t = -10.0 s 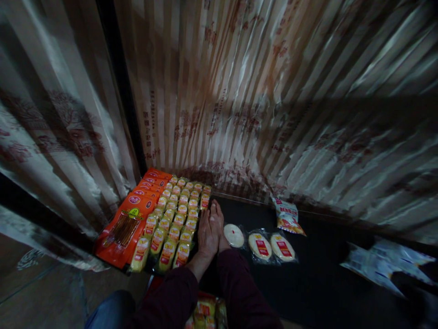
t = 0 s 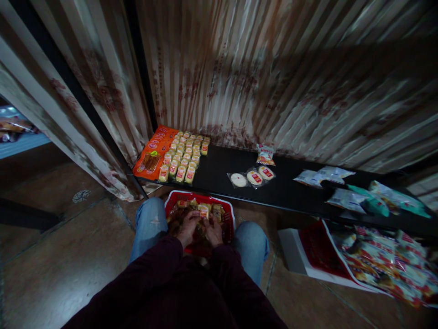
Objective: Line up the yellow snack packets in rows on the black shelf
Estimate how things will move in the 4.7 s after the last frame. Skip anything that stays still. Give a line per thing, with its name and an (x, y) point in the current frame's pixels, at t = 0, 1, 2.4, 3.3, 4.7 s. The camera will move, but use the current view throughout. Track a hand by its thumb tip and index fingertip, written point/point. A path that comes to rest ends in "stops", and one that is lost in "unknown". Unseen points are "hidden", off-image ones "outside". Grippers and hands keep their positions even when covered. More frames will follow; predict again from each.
yellow snack packet with red label: (203, 213) (207, 194) (206, 176) (207, 165) (207, 155)
left hand: (202, 218)/(200, 214) (203, 205)/(204, 199) (201, 186)/(206, 178) (205, 172)/(207, 168) (209, 161)/(209, 158)
right hand: (206, 217)/(205, 212) (210, 201)/(212, 195) (208, 181)/(209, 179) (209, 170)/(210, 168) (209, 160)/(210, 156)

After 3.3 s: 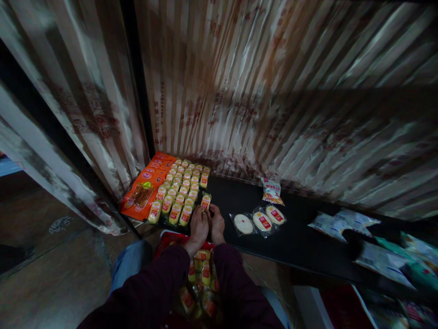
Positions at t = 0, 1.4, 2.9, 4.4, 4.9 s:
yellow snack packet with red label: (205, 202) (205, 189) (203, 188) stops
left hand: (202, 213)/(204, 207) (207, 198)/(207, 193) stops
right hand: (207, 210)/(208, 206) (208, 196)/(209, 191) (207, 192)/(205, 186) (207, 196)/(206, 187) (208, 197)/(208, 188)

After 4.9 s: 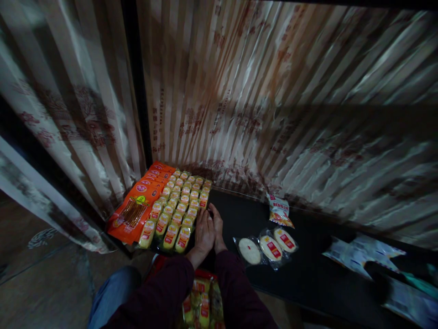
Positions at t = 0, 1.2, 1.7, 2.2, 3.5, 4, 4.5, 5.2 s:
yellow snack packet with red label: hidden hidden hidden hidden outside outside outside (187, 325)
left hand: (210, 218)/(209, 211) (201, 270)/(207, 262) (186, 316)/(191, 311) outside outside/(172, 327) outside/(173, 325) (181, 319)/(177, 313) (188, 302)/(183, 299)
right hand: (208, 215)/(208, 205) (204, 265)/(197, 253) (187, 317)/(180, 308) unknown

